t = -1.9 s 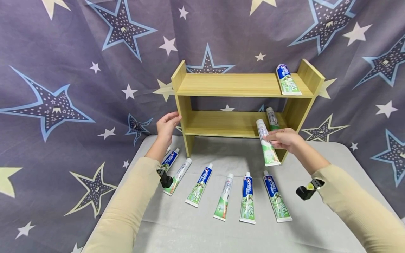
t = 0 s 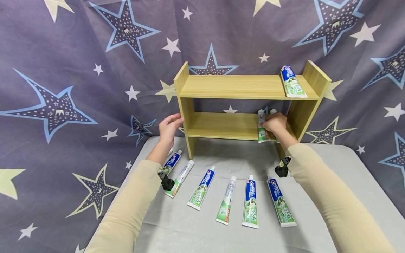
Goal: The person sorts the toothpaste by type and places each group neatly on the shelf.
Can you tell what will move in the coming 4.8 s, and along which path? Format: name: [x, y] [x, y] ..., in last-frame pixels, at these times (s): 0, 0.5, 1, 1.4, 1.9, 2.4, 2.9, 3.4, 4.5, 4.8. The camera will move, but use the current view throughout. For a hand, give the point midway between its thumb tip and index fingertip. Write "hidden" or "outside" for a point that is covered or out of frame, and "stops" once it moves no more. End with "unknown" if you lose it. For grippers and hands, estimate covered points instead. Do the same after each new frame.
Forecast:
right hand: [258, 123] [258, 122] [257, 123] [259, 121] [264, 123] [275, 142] [277, 166] [276, 183] [275, 194] [274, 194]

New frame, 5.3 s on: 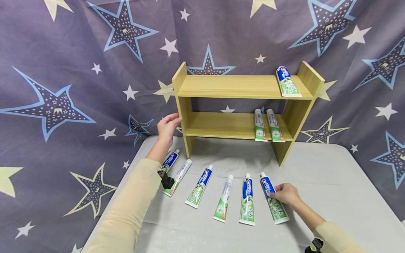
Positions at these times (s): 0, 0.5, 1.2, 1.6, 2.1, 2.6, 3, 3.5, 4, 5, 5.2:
blue and green toothpaste tube: [273, 198] [273, 198] [271, 187] [272, 180] [274, 173] [274, 167] [273, 161] [274, 149] [276, 131] [272, 84] [272, 76]
right hand: [268, 193] [267, 193] [265, 182] [265, 175] [266, 168] [267, 161] [267, 156] [268, 144] [269, 124] unknown

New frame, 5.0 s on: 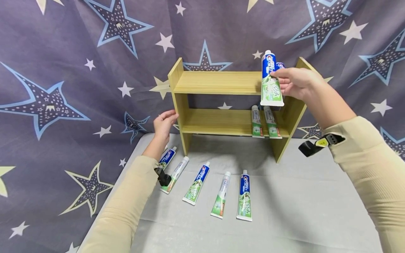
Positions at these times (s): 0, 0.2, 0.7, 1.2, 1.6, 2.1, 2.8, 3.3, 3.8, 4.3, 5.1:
blue and green toothpaste tube: [269, 81] [269, 73] [264, 73] [262, 78] stops

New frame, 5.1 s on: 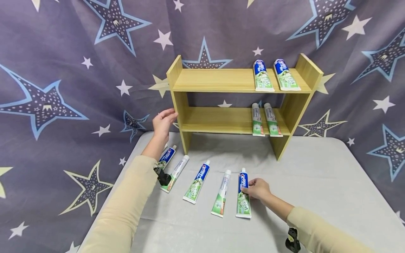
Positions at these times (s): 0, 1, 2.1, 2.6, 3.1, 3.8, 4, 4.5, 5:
blue and green toothpaste tube: [244, 193] [244, 195] [246, 184] [248, 173] [250, 166] [251, 156] [251, 151] [250, 137] [249, 128]
right hand: [241, 188] [241, 188] [239, 178] [241, 169] [243, 160] [244, 150] [243, 145] [243, 131] [243, 121]

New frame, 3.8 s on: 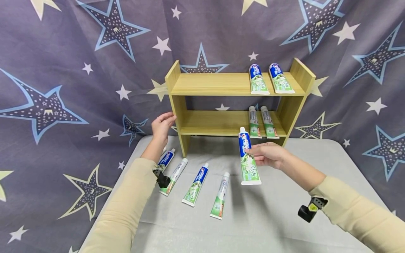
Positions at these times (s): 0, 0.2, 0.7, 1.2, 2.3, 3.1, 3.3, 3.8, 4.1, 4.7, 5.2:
blue and green toothpaste tube: [248, 157] [248, 152] [246, 138] [245, 129] [239, 99] [239, 72] [238, 74] [237, 80] stops
right hand: [241, 152] [240, 147] [240, 133] [239, 123] [239, 90] [241, 65] [240, 66] [239, 67] [238, 70] [237, 71] [234, 73]

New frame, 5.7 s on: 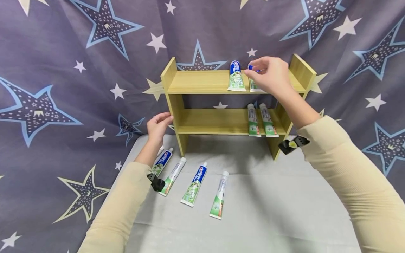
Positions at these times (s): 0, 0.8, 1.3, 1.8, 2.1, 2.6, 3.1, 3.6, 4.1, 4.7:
left hand: [168, 116] [169, 138] [184, 156] [203, 167] [210, 171] [217, 180] [219, 185] [220, 188] [220, 190] [225, 189]
right hand: [244, 69] [295, 111] [293, 115] [290, 117] stops

